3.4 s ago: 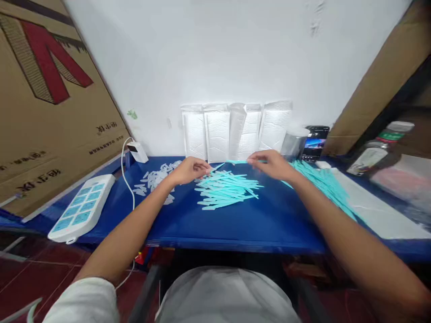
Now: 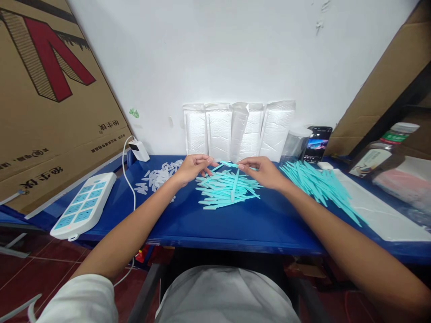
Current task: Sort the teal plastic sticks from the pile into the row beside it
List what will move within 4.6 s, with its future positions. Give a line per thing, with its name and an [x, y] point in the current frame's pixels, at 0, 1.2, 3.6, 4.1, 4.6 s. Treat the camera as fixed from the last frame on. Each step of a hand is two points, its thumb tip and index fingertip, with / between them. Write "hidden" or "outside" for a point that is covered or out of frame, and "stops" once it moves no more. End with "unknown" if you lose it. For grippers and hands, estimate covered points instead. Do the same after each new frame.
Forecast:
teal plastic stick: hidden hidden [284, 170] [273, 161] [239, 167]
small clear plastic cap: hidden hidden [202, 165] [207, 164] [217, 167]
left hand: [215, 159]/[216, 163] [217, 165]/[215, 163] [202, 167]/[203, 167] [209, 165]/[208, 167] [218, 167]/[217, 170]
right hand: [238, 167]/[235, 169] [240, 166]/[237, 175] [282, 175]/[287, 169] [269, 161]/[271, 162] [240, 170]/[238, 168]

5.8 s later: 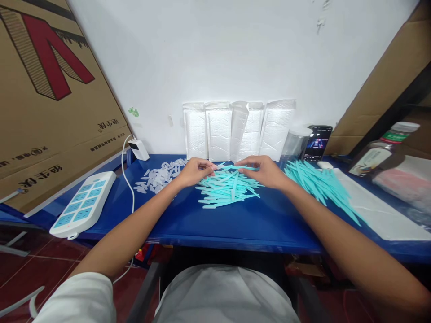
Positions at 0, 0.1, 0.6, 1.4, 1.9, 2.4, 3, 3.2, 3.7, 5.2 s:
teal plastic stick: hidden hidden hidden hidden hidden hidden [260, 154] [255, 157] [255, 158] [237, 168]
small clear plastic cap: hidden hidden hidden hidden hidden hidden hidden hidden [193, 176] [216, 167]
left hand: [219, 168]/[216, 172] [219, 168]/[216, 172] [218, 168]/[216, 172] [223, 172]/[220, 177] [197, 167]/[194, 167] [183, 179]/[182, 173] [197, 167]/[194, 167] [197, 164]/[197, 164] [193, 178]/[196, 176] [216, 168]/[215, 170]
right hand: [239, 170]/[234, 167] [240, 169]/[235, 166] [241, 168]/[236, 166] [234, 173]/[231, 171] [262, 160]/[265, 159] unknown

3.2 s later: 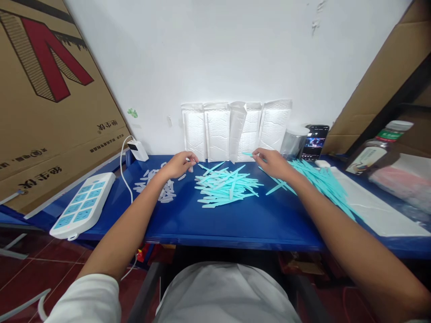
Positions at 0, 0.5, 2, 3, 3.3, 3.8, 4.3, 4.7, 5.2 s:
teal plastic stick: [254, 156] [254, 157] [236, 167] [236, 166] [235, 172] hidden hidden hidden hidden
small clear plastic cap: hidden [192, 176] [215, 167] [216, 166] [219, 171] hidden hidden hidden hidden
left hand: [196, 164]/[197, 164] [193, 178]/[195, 176] [215, 167]/[215, 169] [217, 167]/[216, 169] [221, 171]/[218, 173] [205, 165]/[202, 164] [183, 173]/[182, 171] stops
right hand: [254, 156]/[252, 157] [255, 158]/[251, 158] [237, 169]/[231, 167] [238, 168]/[233, 168] [233, 173]/[227, 173] [247, 161]/[245, 162] [269, 171]/[276, 171] [263, 168]/[268, 170] [258, 173]/[262, 171]

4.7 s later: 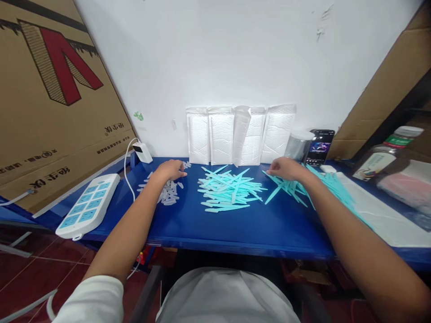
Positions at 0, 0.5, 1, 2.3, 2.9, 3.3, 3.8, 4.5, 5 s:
teal plastic stick: hidden hidden [267, 173] [262, 162] [262, 162] [262, 163] [261, 162] [241, 170] [236, 176]
small clear plastic cap: hidden hidden hidden hidden hidden hidden [200, 175] [221, 170] [224, 173]
left hand: [186, 175]/[182, 172] [188, 176]/[183, 173] [188, 177]/[183, 175] [195, 178]/[193, 173] [197, 175]/[194, 174] [199, 178]/[198, 175] [200, 176]/[197, 177] [220, 171]/[219, 170] [225, 176]/[224, 174]
right hand: [267, 172]/[272, 174] [262, 177]/[266, 175] [263, 173]/[267, 175] [260, 162]/[260, 163] [259, 163]/[259, 164] [259, 162]/[259, 164] [257, 162]/[258, 164] [241, 173]/[242, 175] [238, 179]/[234, 179]

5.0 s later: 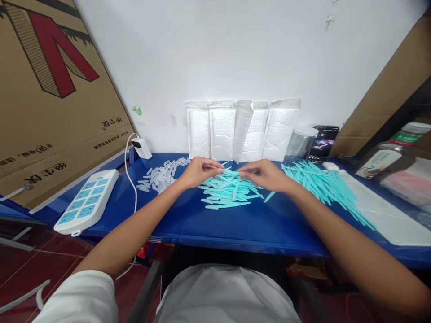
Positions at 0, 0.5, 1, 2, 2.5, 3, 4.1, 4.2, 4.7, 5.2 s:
teal plastic stick: hidden hidden [273, 174] [267, 163] [260, 154] [249, 159] [241, 165] [241, 166] hidden hidden
small clear plastic cap: hidden hidden hidden hidden [202, 163] [211, 161] [218, 165] [221, 166] hidden hidden
left hand: [225, 172]/[224, 171] [211, 167]/[211, 167] [178, 188]/[179, 180] [192, 183]/[188, 180] [205, 160]/[204, 161] [210, 158]/[207, 161] [218, 165]/[217, 167] [221, 167]/[218, 169] [202, 165]/[199, 166] [182, 185]/[181, 178]
right hand: [239, 176]/[235, 176] [248, 165]/[245, 167] [271, 182]/[275, 176] [267, 167]/[274, 168] [264, 156]/[265, 158] [251, 160]/[253, 164] [246, 165]/[242, 166] [245, 167]/[240, 167] [252, 161]/[251, 164] [274, 196]/[273, 190]

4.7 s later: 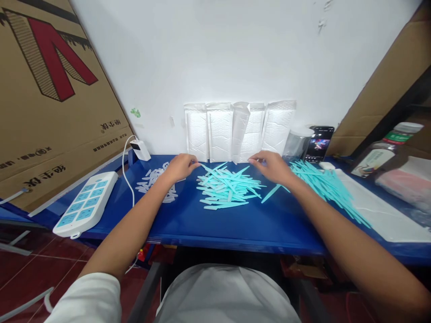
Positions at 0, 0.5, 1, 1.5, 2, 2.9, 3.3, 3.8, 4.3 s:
teal plastic stick: [271, 193] [270, 193] [268, 180] [259, 158] [257, 153] [250, 158] [249, 158] [246, 161] [242, 160]
small clear plastic cap: hidden hidden hidden [203, 165] [219, 168] [229, 173] [228, 172] [228, 173] [225, 168]
left hand: [200, 166]/[198, 168] [181, 186]/[180, 179] [177, 181]/[176, 175] [205, 168]/[203, 166] [220, 171]/[218, 169] [230, 178]/[228, 176] [229, 177]/[229, 176] [230, 178]/[229, 176] [225, 169]/[223, 173]
right hand: [250, 161]/[249, 164] [272, 196]/[272, 190] [271, 182]/[276, 182] [258, 161]/[261, 161] [255, 150]/[257, 157] [250, 158]/[247, 157] [250, 156]/[246, 157] [246, 161]/[240, 161] [249, 155]/[243, 156]

